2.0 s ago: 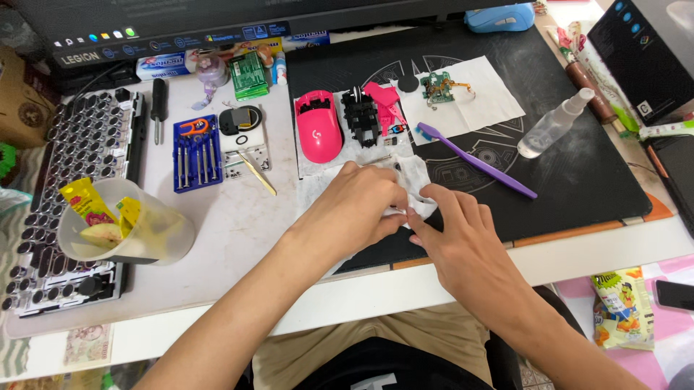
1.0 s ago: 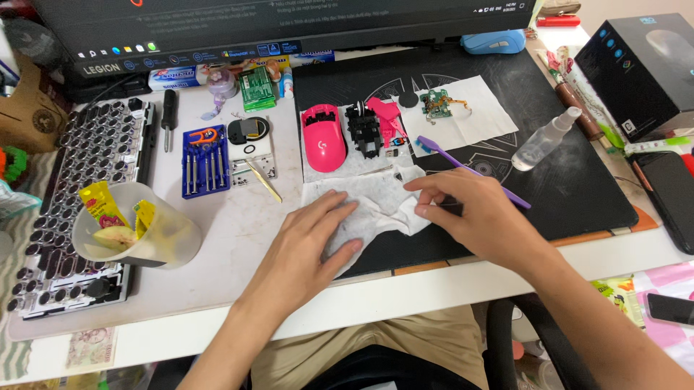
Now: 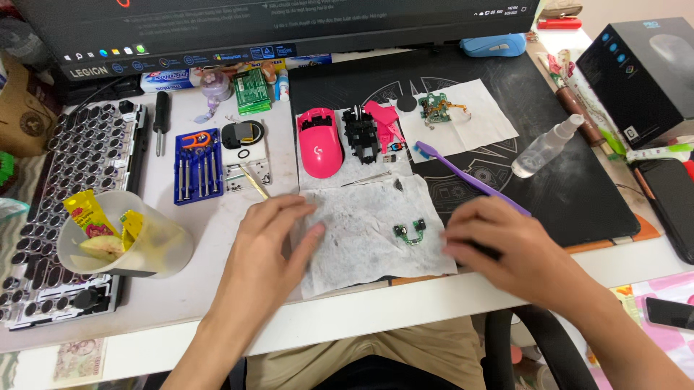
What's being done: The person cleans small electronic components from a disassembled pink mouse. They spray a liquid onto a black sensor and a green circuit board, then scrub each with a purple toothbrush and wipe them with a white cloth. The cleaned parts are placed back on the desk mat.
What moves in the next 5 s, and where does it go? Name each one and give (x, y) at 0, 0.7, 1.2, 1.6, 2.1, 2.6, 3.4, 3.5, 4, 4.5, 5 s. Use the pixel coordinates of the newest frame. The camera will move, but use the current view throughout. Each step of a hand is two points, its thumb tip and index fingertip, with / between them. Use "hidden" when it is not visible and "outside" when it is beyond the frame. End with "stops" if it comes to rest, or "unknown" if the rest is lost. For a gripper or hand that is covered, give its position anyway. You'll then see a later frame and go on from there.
small U-shaped green switch board: (410, 233) (410, 233) (407, 230) (408, 233) (403, 226) (403, 224) (403, 222) (408, 216) (413, 152) (396, 105) (393, 109)
left hand: (324, 235)/(321, 208) (307, 227)/(315, 213) (328, 286)/(321, 244) (312, 300)/(303, 291) (340, 270)/(329, 257) (394, 275)/(389, 215) (418, 253)/(412, 197) (419, 248)/(410, 193) (344, 168)/(313, 194) (325, 163)/(316, 164) (336, 169)/(340, 159)
right hand: (445, 253)/(438, 240) (434, 204)/(426, 195) (427, 228)/(414, 215) (431, 229)/(419, 219) (425, 222)/(416, 214) (428, 247)/(416, 215) (423, 227)/(415, 212) (427, 221)/(419, 206) (434, 157)/(428, 147) (406, 106)/(402, 102) (396, 111)/(391, 108)

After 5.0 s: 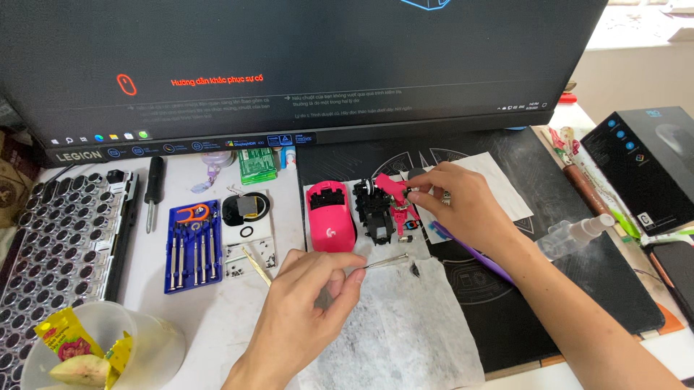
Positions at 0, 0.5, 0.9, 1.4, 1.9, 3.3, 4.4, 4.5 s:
small U-shaped green switch board: (411, 194) (413, 200) (443, 181) (446, 184) (450, 184) (415, 287) (412, 300) (426, 254)
orange flex cable with black sensor: (464, 186) (464, 186) (464, 186) (464, 186) (455, 187) (403, 283) stops
left hand: (359, 275)/(364, 265) (362, 282)/(368, 279) (366, 287)/(373, 286) (372, 294)/(377, 292) (374, 301)/(381, 298) (390, 310)/(396, 275) stops
right hand: (412, 194)/(406, 189) (415, 197)/(409, 192) (449, 174)/(437, 167) (458, 182)/(450, 176) (462, 178)/(461, 177) (429, 283)/(416, 282) (428, 293)/(420, 296) (437, 277)/(431, 279)

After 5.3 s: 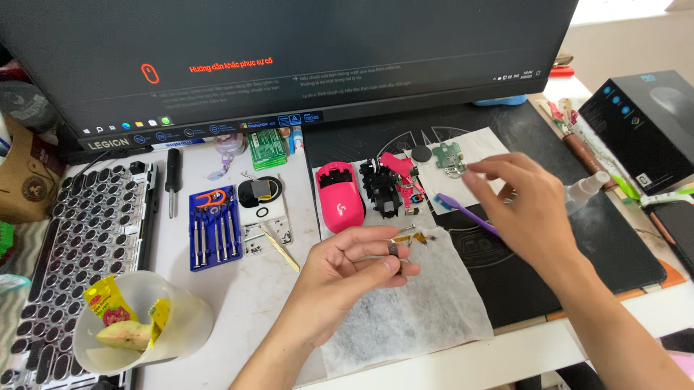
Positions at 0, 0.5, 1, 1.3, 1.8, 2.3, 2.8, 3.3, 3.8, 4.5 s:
orange flex cable with black sensor: (407, 238) (420, 250) (431, 260) (417, 263) (419, 259) (413, 251) (401, 263) (420, 277) (421, 280) (412, 284)
clear spray bottle: (578, 193) (578, 193) (578, 193) (578, 193) (569, 201) (467, 325) (453, 328) (474, 290) (471, 286) (448, 266)
left hand: (394, 264)/(399, 235) (398, 273)/(404, 235) (406, 290)/(416, 249) (397, 286)/(410, 252) (398, 294)/(409, 250) (401, 291)/(409, 243) (402, 307)/(412, 237) (413, 326)/(428, 255) (412, 293)/(427, 280) (401, 277)/(409, 293)
right hand: (470, 177)/(468, 173) (447, 273)/(445, 229) (438, 268)/(422, 246) (496, 243)/(483, 231) (541, 203)/(598, 156) (444, 332)/(457, 265) (435, 338)/(425, 289) (440, 286)/(459, 236) (436, 285)/(443, 233) (422, 279)/(405, 236)

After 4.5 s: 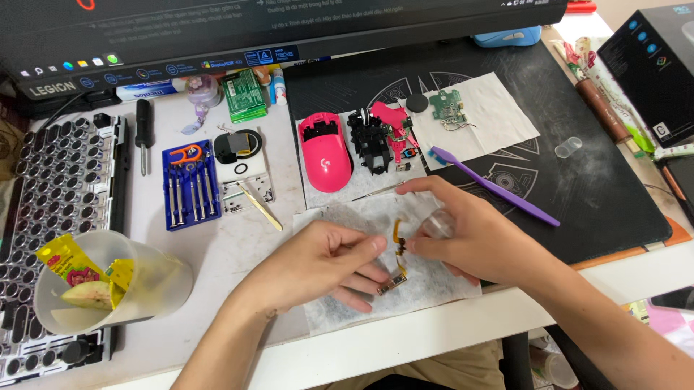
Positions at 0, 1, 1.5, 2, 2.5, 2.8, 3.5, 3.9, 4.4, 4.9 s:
clear spray bottle: (439, 230) (446, 222) (430, 227) (456, 290) (459, 288) (440, 293) (437, 256) (437, 239) (448, 246) (635, 189)
left hand: (386, 241)/(397, 258) (412, 276)/(382, 212) (368, 254)/(366, 232) (376, 197)/(405, 181) (393, 181)/(441, 192) (396, 173)/(446, 190) (384, 169)/(440, 188) (382, 166)/(438, 181) (383, 166)/(439, 184) (411, 180)/(440, 168)
right hand: (410, 244)/(394, 197) (415, 239)/(399, 190) (401, 239)/(385, 192) (438, 302)/(414, 249) (448, 305)/(423, 252) (436, 310)/(407, 268) (432, 274)/(407, 233) (428, 251)/(405, 213) (436, 260)/(417, 220) (625, 177)/(646, 131)

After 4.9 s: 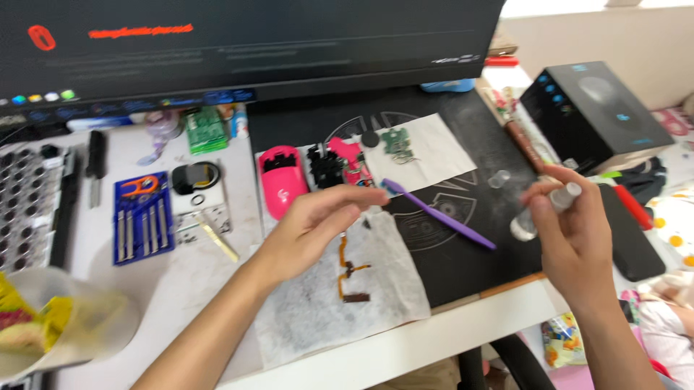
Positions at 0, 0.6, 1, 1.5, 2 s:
clear spray bottle: (542, 213) (546, 197) (495, 247) (379, 293) (389, 291)
left hand: (359, 208)/(385, 197) (336, 253)/(357, 231) (371, 244)/(392, 228) (386, 247)/(402, 246) (373, 230)/(403, 238)
right hand: (537, 203)/(548, 166) (558, 188)/(577, 148) (507, 248)/(487, 209) (373, 310)/(363, 283) (387, 311)/(368, 262)

